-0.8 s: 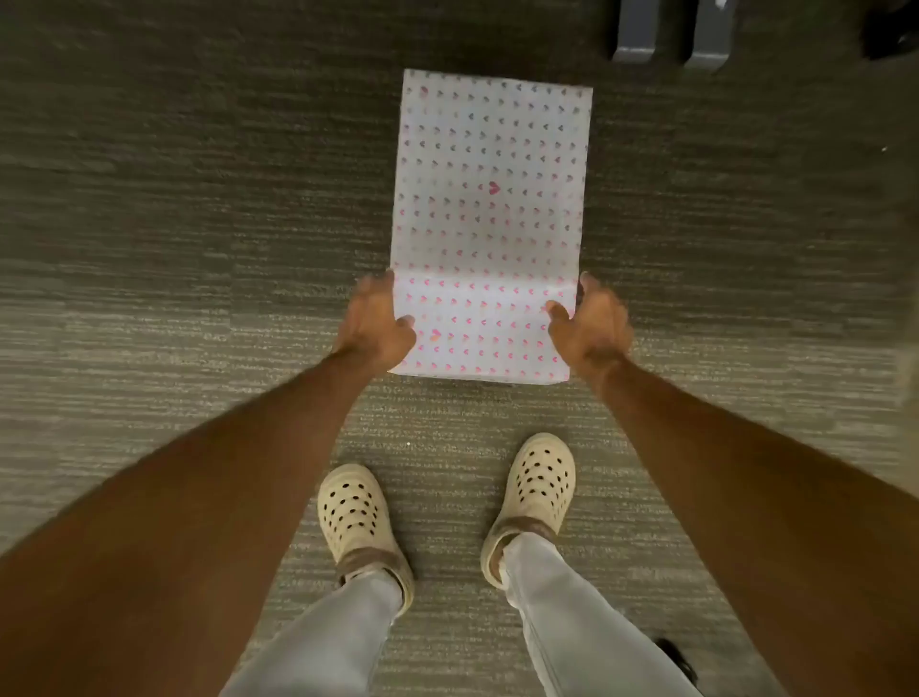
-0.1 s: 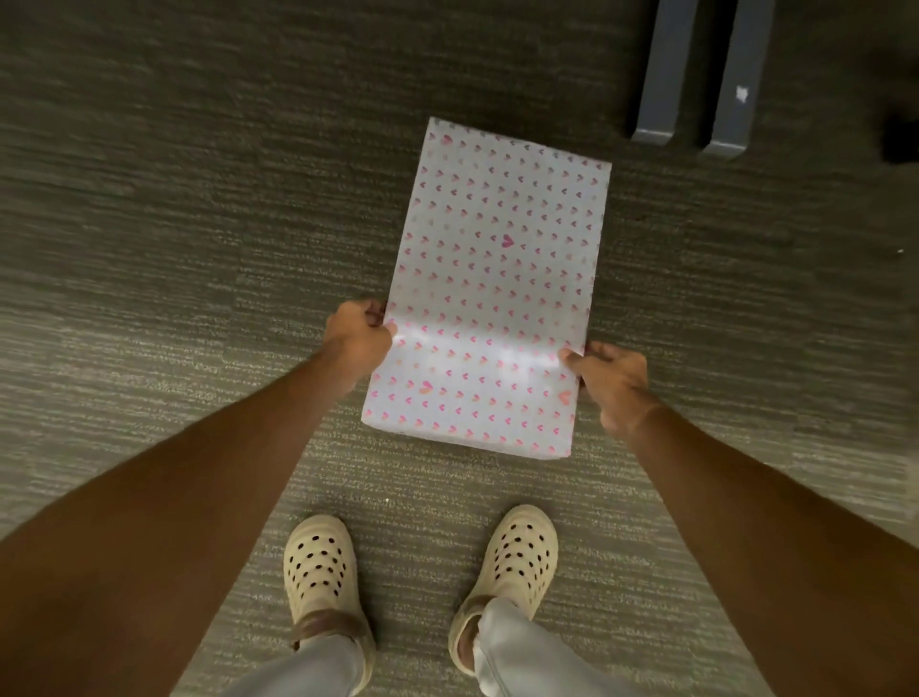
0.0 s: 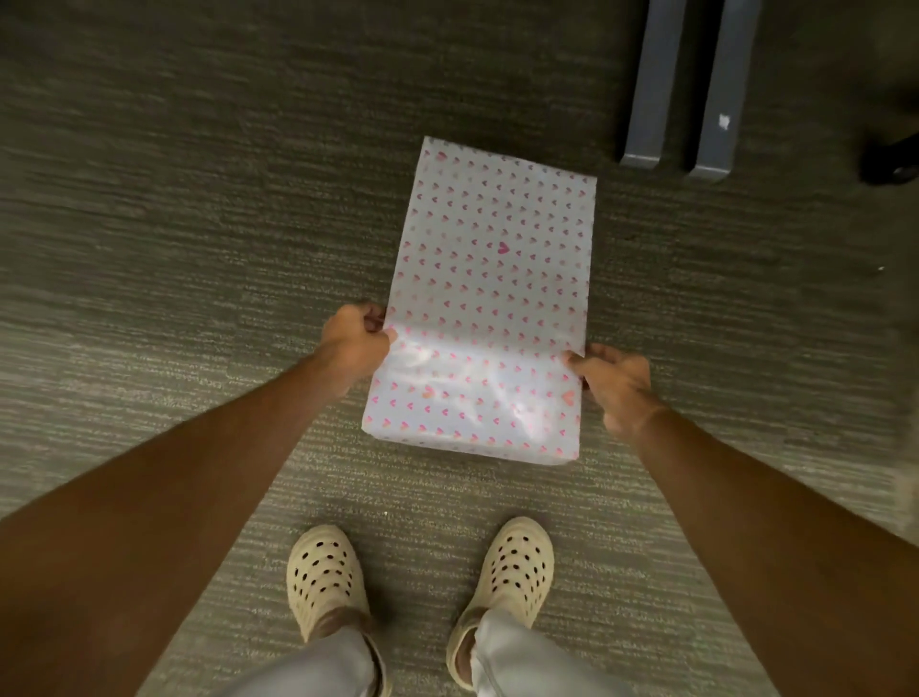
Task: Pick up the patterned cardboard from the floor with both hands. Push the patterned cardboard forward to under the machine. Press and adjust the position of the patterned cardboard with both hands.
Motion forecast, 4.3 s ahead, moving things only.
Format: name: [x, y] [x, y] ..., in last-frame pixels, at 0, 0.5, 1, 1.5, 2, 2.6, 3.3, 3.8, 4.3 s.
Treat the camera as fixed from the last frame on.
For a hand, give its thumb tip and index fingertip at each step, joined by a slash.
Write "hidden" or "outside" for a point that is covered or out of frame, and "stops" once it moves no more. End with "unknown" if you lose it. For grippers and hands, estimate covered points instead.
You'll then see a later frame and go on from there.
white box with pink heart pattern: [487, 300] [477, 198] [502, 67] [506, 17] [506, 23] [505, 33] stops
left hand: [393, 330]/[392, 320] [374, 218]/[375, 215] [411, 85]/[414, 81] [419, 27]/[424, 26] [417, 27]/[424, 29] [444, 28]/outside outside [495, 2]/outside [457, 42]/outside
right hand: [561, 355]/[567, 351] [564, 238]/[564, 240] [577, 97]/[582, 101] [578, 33]/[583, 39] [575, 34]/[585, 43] [581, 27]/[613, 16] outside outside [558, 22]/outside

